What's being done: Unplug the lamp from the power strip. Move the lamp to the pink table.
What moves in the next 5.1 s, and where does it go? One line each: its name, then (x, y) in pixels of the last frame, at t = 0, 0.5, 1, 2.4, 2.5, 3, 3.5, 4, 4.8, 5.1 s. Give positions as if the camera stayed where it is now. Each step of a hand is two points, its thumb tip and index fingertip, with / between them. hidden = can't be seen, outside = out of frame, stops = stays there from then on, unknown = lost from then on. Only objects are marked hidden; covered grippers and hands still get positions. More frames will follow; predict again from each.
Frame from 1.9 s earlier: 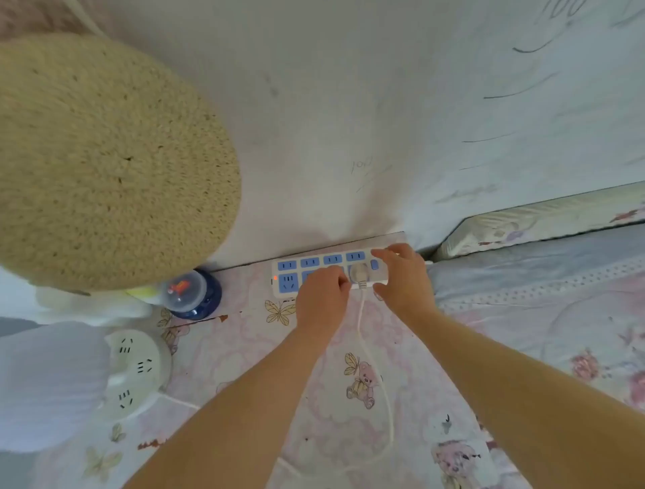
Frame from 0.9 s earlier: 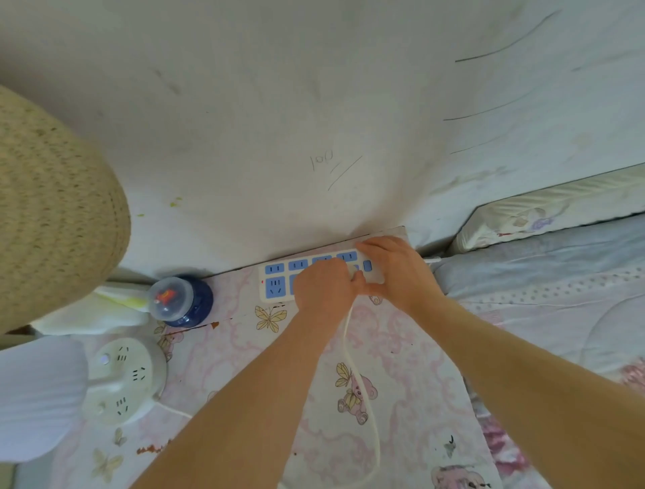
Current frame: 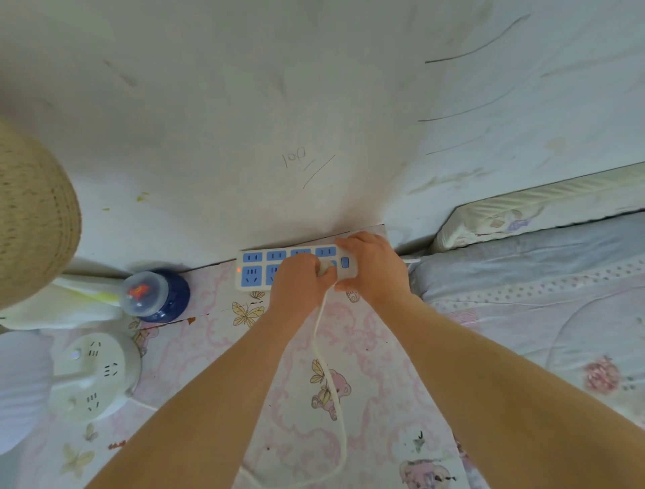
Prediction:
white table lamp with pleated shade: (42, 385) (42, 385) (42, 385) (42, 385) (42, 385) (35, 383) (31, 392) outside hidden hidden
white power strip with blue sockets: (292, 262) (311, 264) (306, 270) (306, 270) (306, 270) (306, 270) (306, 270) (306, 270) hidden hidden
white lamp plug with cord: (326, 267) (296, 261) (269, 291) outside outside outside outside outside hidden hidden
left hand: (329, 264)/(314, 281) (301, 256)/(287, 280) (269, 283)/(274, 312) outside outside outside outside outside unknown
right hand: (336, 284)/(338, 240) (337, 286)/(339, 240) (340, 333)/(327, 336) outside outside outside outside outside unknown

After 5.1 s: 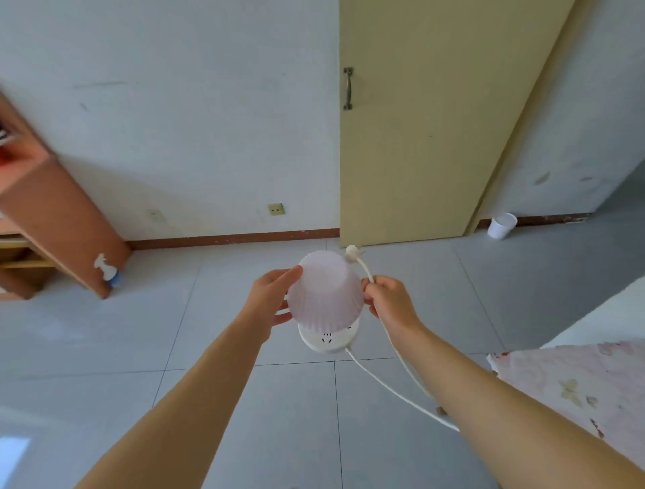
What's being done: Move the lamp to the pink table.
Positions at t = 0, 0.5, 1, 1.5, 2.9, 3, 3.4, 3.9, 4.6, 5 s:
white table lamp with pleated shade: (326, 300) (183, 277) (126, 240) (90, 206) outside outside outside outside stops
white lamp plug with cord: (353, 252) (189, 227) (127, 188) (82, 152) outside outside outside outside outside outside
left hand: (300, 268)/(298, 273) (136, 248)/(142, 255) (72, 213)/(75, 220) (34, 178)/(43, 189) outside outside outside outside outside outside
right hand: (366, 292)/(361, 293) (206, 258)/(208, 266) (147, 213)/(145, 219) (104, 171)/(96, 173) outside outside outside outside outside outside

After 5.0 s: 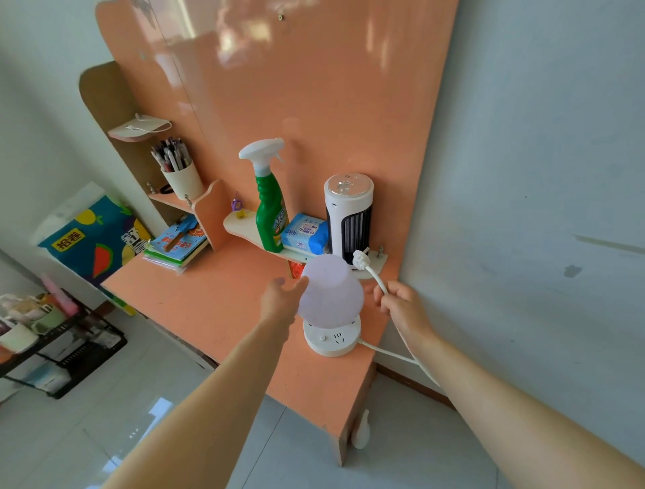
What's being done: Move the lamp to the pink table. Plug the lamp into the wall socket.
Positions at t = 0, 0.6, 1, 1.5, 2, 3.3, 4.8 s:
white lamp plug with cord: (361, 259) (385, 278) (429, 303) (488, 353) (502, 397) (457, 393) (461, 390)
left hand: (304, 276)/(286, 279) (372, 271)/(389, 284) (434, 311)/(427, 309) (491, 363)/(481, 355) (503, 402)/(497, 398) (456, 390)/(452, 393) (457, 386)/(456, 396)
right hand: (384, 309)/(379, 305) (417, 337)/(401, 328) (446, 360)/(430, 349) (531, 397)/(514, 375) (565, 421)/(542, 405) (476, 403)/(466, 396) (482, 406)/(474, 388)

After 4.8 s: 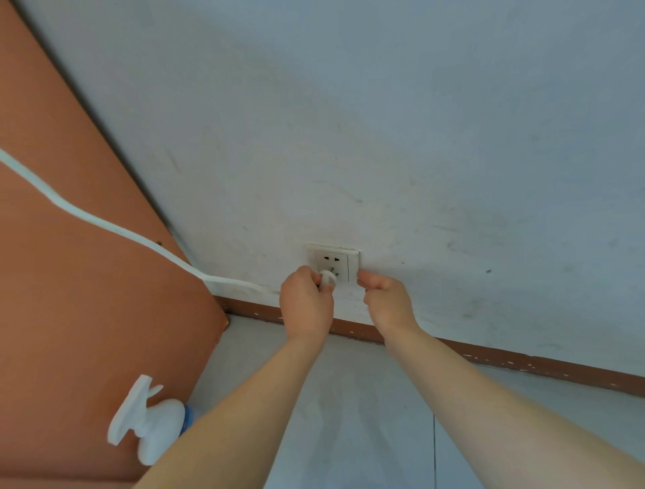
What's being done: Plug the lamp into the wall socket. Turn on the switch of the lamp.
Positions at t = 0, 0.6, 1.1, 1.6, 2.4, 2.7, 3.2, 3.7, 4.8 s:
left hand: (322, 275)/(318, 292) (328, 274)/(326, 284) (328, 274)/(327, 283) (325, 273)/(328, 271) (302, 252)/(323, 228) (212, 68)/(244, 8) unknown
right hand: (372, 300)/(359, 272) (373, 298)/(359, 272) (372, 301)/(358, 274) (372, 280)/(361, 262) (390, 241)/(361, 246) (353, 31)/(304, 71) unknown

